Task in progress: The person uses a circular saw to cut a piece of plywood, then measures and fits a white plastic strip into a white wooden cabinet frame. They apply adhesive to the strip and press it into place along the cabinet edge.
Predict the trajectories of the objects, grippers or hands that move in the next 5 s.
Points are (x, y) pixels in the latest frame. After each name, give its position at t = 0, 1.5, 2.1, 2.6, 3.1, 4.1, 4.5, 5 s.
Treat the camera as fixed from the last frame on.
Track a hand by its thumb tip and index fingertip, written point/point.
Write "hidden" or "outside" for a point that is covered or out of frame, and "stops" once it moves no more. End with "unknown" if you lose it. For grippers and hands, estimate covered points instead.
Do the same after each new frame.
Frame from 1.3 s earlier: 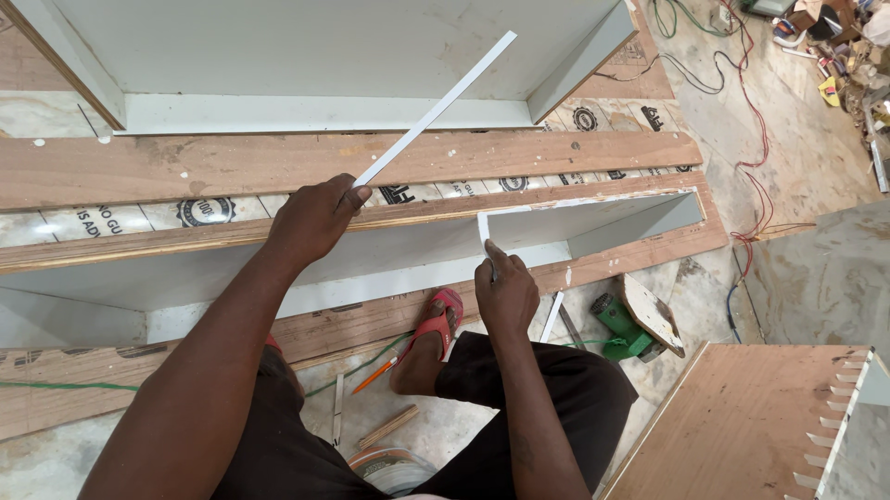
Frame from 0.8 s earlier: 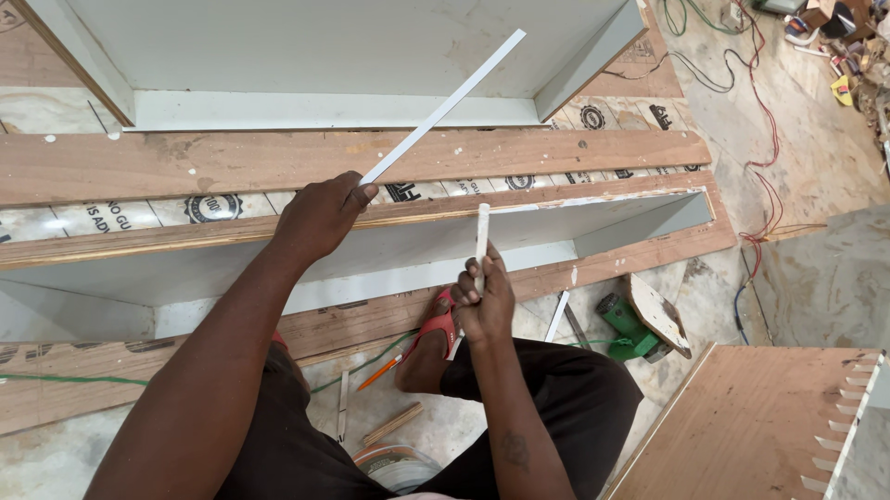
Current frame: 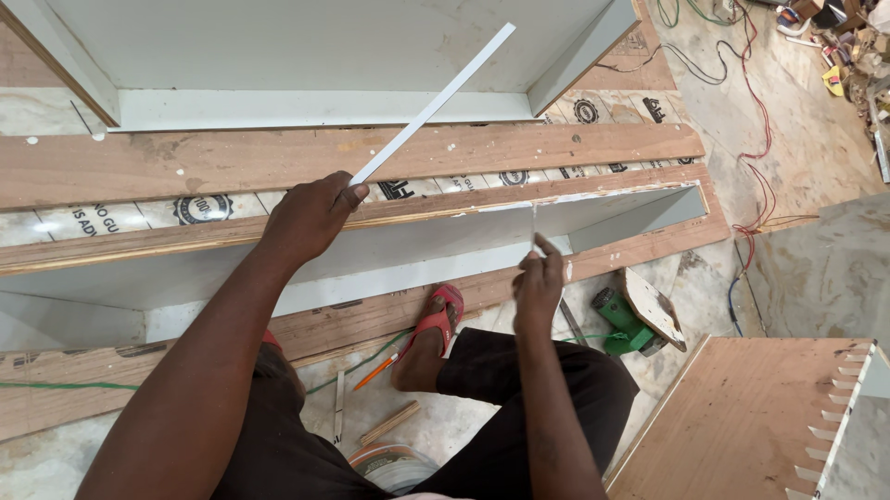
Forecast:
short white glue spreader strip: (535, 229) (465, 206) (541, 208) (501, 204) (433, 206) (556, 199) (518, 209) (472, 234)
right hand: (529, 256)/(531, 238) (498, 229)/(490, 215) (563, 227)/(554, 214) (524, 223)/(515, 213) (464, 231)/(457, 213) (569, 225)/(564, 209) (536, 235)/(529, 219) (478, 264)/(481, 246)

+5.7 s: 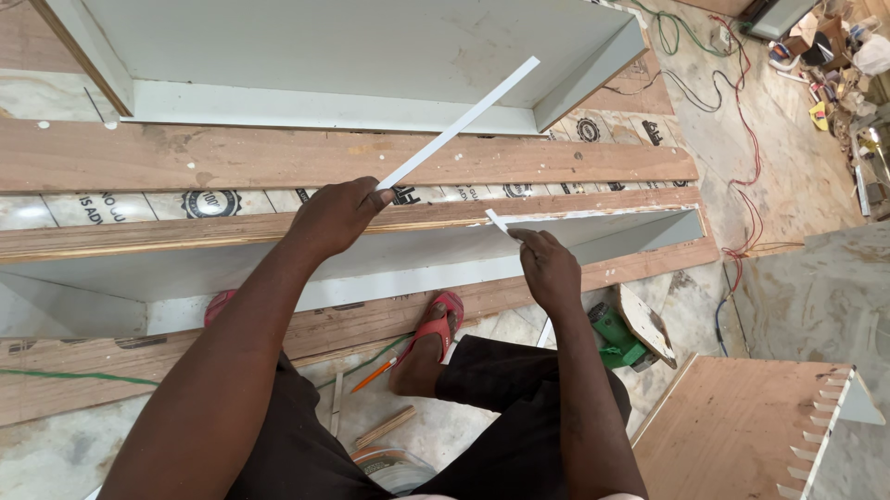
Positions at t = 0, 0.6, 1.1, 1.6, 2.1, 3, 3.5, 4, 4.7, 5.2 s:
short white glue spreader strip: (498, 222) (479, 225) (525, 230) (495, 225) (463, 216) (512, 225) (483, 225) (490, 226) (459, 235) (446, 232)
right hand: (523, 244)/(512, 230) (471, 251)/(480, 230) (513, 264)/(518, 243) (475, 242)/(479, 233) (446, 242)/(450, 236) (517, 255)/(516, 234) (471, 253)/(478, 235) (496, 256)/(492, 237) (448, 267)/(453, 250) (455, 268)/(451, 250)

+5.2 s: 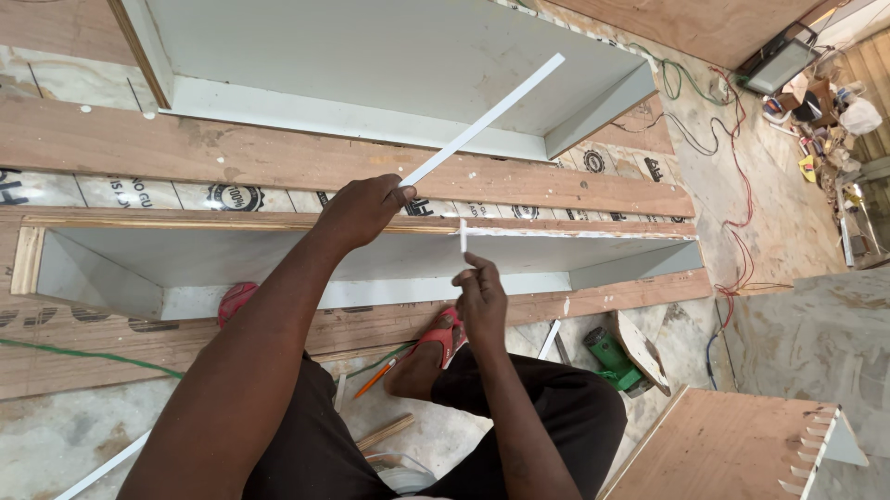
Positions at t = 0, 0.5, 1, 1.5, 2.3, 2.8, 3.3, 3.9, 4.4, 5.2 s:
long white plastic edge strip: (463, 137) (459, 126) (452, 122) (437, 114) (436, 116) (436, 123) (434, 125) (433, 124) (436, 134) (442, 135)
short white glue spreader strip: (463, 239) (465, 240) (451, 235) (389, 223) (474, 229) (514, 235) (488, 229) (513, 234) (517, 227) (465, 225)
left hand: (413, 188)/(394, 210) (407, 182)/(390, 205) (402, 178)/(387, 202) (394, 172)/(377, 194) (393, 171)/(375, 196) (395, 173)/(378, 195) (395, 177)/(375, 197) (392, 177)/(375, 199) (397, 181)/(379, 203) (400, 182)/(382, 206)
right hand: (469, 273)/(466, 256) (487, 266)/(480, 249) (472, 258)/(464, 244) (411, 252)/(402, 236) (485, 257)/(479, 241) (525, 265)/(519, 244) (505, 253)/(499, 240) (530, 254)/(522, 241) (526, 255)/(521, 236) (470, 262)/(471, 238)

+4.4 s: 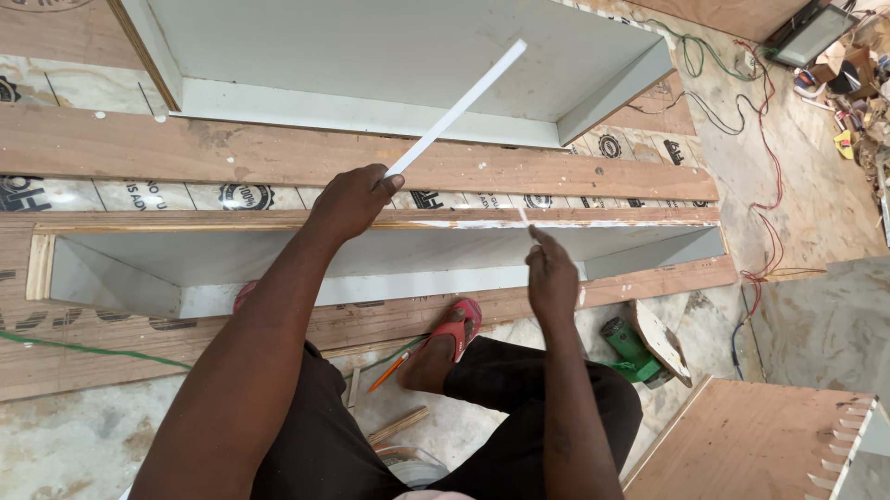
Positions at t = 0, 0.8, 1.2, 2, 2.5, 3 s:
long white plastic edge strip: (441, 126) (447, 127) (437, 123) (301, 150) (316, 172) (402, 190)
short white glue spreader strip: (526, 221) (472, 219) (485, 236) (409, 238) (514, 246) (564, 256)
narrow white wooden cabinet frame: (405, 260) (405, 260) (405, 260) (380, 255) (403, 254) (465, 250)
left hand: (401, 176)/(385, 198) (405, 177)/(388, 201) (398, 174)/(377, 192) (273, 208)/(260, 215) (283, 218)/(264, 207) (381, 210)/(366, 202)
right hand: (535, 249)/(530, 230) (478, 257)/(478, 232) (490, 271)/(488, 246) (420, 267)/(426, 243) (503, 282)/(511, 260) (553, 281)/(563, 261)

